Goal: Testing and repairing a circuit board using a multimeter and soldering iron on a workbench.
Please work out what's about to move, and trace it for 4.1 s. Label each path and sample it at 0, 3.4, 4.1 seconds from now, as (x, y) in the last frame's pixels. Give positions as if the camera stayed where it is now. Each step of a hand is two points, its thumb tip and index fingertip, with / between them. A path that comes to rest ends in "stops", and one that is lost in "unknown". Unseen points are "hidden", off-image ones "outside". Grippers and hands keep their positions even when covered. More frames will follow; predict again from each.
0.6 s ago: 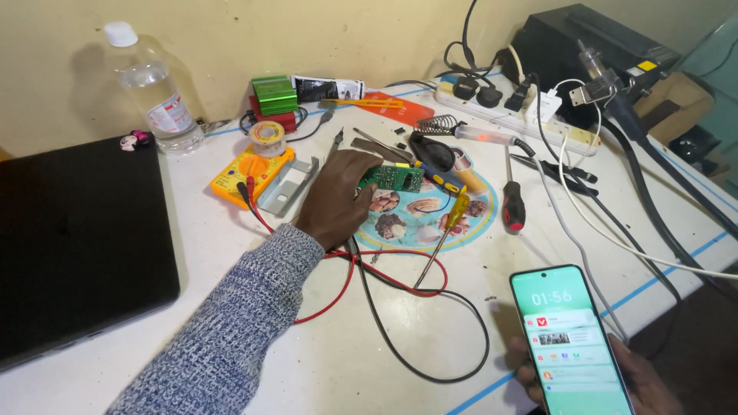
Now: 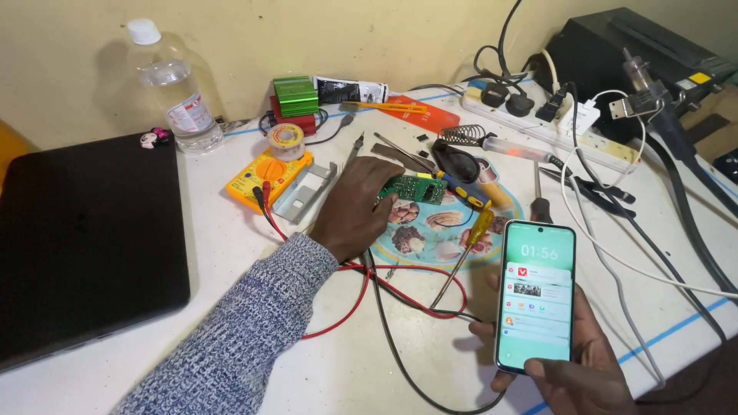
white smartphone: (536, 297) (679, 213) (679, 213)
left hand: (392, 195)/(401, 171) (373, 185)/(386, 168) (371, 192)/(393, 179)
right hand: (530, 366)/(532, 269) (650, 310)/(646, 284) (444, 179)/(439, 163)

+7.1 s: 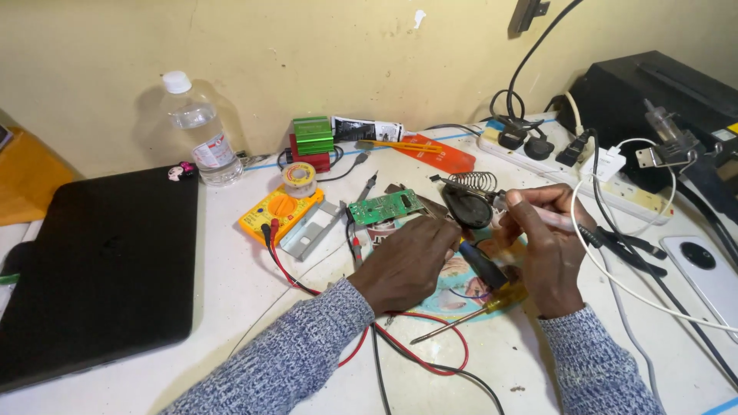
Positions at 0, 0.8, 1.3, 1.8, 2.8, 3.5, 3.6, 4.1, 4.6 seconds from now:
soldering iron with translucent handle: (536, 213) (491, 227) (512, 226) (490, 213) (516, 216) (529, 212) (520, 213) (489, 221) (484, 236)
blue and yellow screwdriver: (470, 252) (389, 274) stops
left hand: (451, 248)/(451, 247) (415, 221)/(417, 217) (394, 212)/(407, 188) (388, 224)/(404, 177) (376, 231)/(385, 226) (419, 230)/(430, 210) (407, 226)/(419, 209) (409, 220)/(416, 212) (414, 219)/(417, 214)
right hand: (506, 192)/(515, 196) (471, 222)/(478, 217) (480, 231)/(485, 227) (467, 212)/(470, 210) (495, 199)/(500, 209) (514, 198)/(516, 194) (497, 214)/(509, 202) (471, 228)/(469, 223) (462, 234)/(467, 233)

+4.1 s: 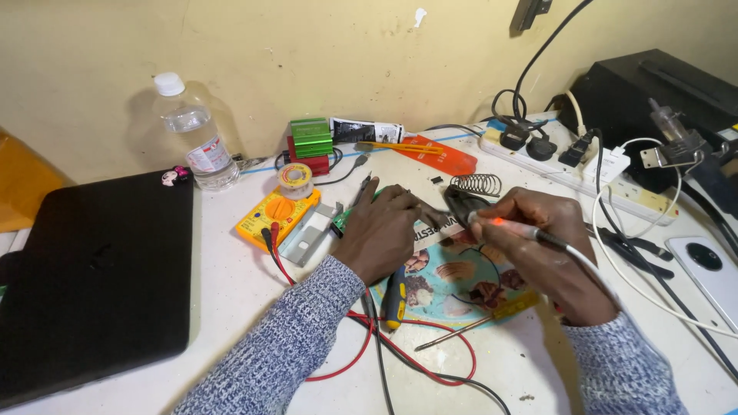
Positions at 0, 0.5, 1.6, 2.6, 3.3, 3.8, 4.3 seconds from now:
soldering iron with translucent handle: (498, 224) (492, 239) (575, 209) (561, 211) (529, 237) (526, 239) (538, 226)
small black electronic component: (472, 292) (472, 292) (472, 292) (449, 241) (415, 225) stops
left hand: (414, 222)/(421, 213) (419, 221)/(421, 215) (421, 222)/(422, 211) (441, 251)/(440, 242) (410, 230)/(409, 219) stops
right hand: (480, 232)/(478, 226) (471, 237)/(476, 236) (591, 202)/(600, 211) (579, 200)/(583, 211) (514, 244)/(520, 231) (504, 249)/(511, 235) (518, 230)/(524, 223)

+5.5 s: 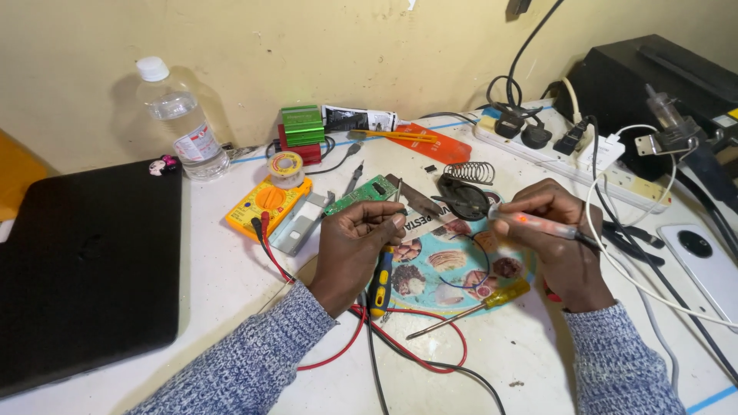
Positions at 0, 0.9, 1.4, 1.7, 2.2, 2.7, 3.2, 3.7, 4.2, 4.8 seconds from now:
soldering iron with translucent handle: (522, 219) (519, 223) (530, 216) (534, 216) (521, 229) (514, 231) (527, 225) (522, 231) (573, 209) (557, 189)
right hand: (495, 223)/(505, 215) (492, 232)/(504, 214) (518, 215)/(517, 204) (525, 212)/(524, 204) (503, 229)/(505, 216) (495, 233)/(500, 218) (505, 224)/(512, 211) (497, 231)/(503, 215) (574, 194)/(586, 207) (548, 154)/(553, 183)

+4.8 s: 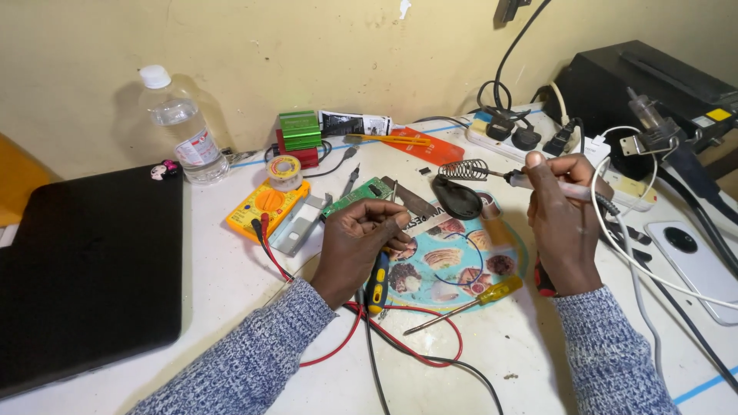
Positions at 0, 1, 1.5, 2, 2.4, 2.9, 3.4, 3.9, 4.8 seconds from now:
soldering iron with translucent handle: (542, 184) (496, 211) stops
black needle-nose pliers: (622, 236) (622, 236) (622, 236) (622, 236) (593, 231) (577, 250) (503, 269) (468, 265) (429, 201)
left hand: (406, 220)/(406, 212) (411, 225)/(415, 205) (421, 230)/(430, 209) (416, 232)/(422, 217) (411, 233)/(417, 215) (411, 233)/(416, 219) (409, 229)/(419, 213) (408, 227)/(400, 216) (399, 222)/(393, 207)
right hand: (535, 154)/(541, 182) (417, 234)/(427, 215) (422, 233)/(429, 221) (535, 229)/(524, 233) (592, 250)/(602, 256) (615, 277)/(625, 281) (547, 305)/(550, 292) (479, 278)/(495, 283) (427, 223)/(440, 242)

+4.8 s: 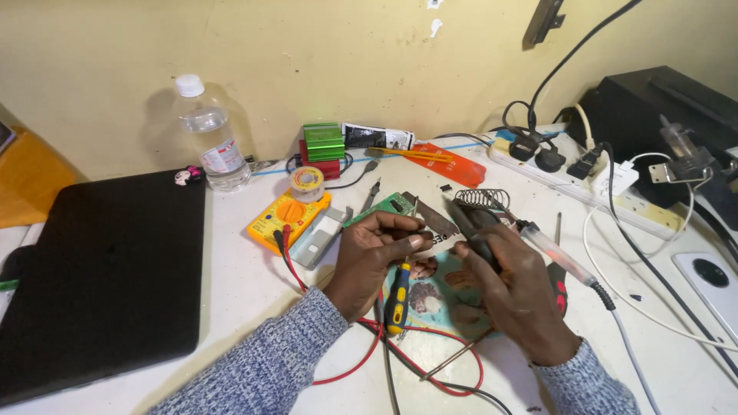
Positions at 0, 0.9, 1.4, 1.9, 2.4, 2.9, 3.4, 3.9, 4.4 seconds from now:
black needle-nose pliers: (475, 234) (459, 256) (458, 259) (459, 253) (467, 252) (463, 257) (468, 246) (479, 249) (470, 254)
small black electronic component: (423, 232) (415, 222) (412, 227) (418, 222) stops
left hand: (425, 243)/(418, 227) (415, 230)/(409, 214) (423, 229)/(425, 223) (412, 226)/(415, 212) stops
right hand: (454, 246)/(466, 265) (456, 261)/(473, 272) (459, 271)/(476, 274) (458, 264)/(474, 273) (456, 256)/(473, 273) (458, 264)/(476, 277) (461, 250)/(478, 274) (456, 253)/(468, 274) (455, 260)/(470, 274)

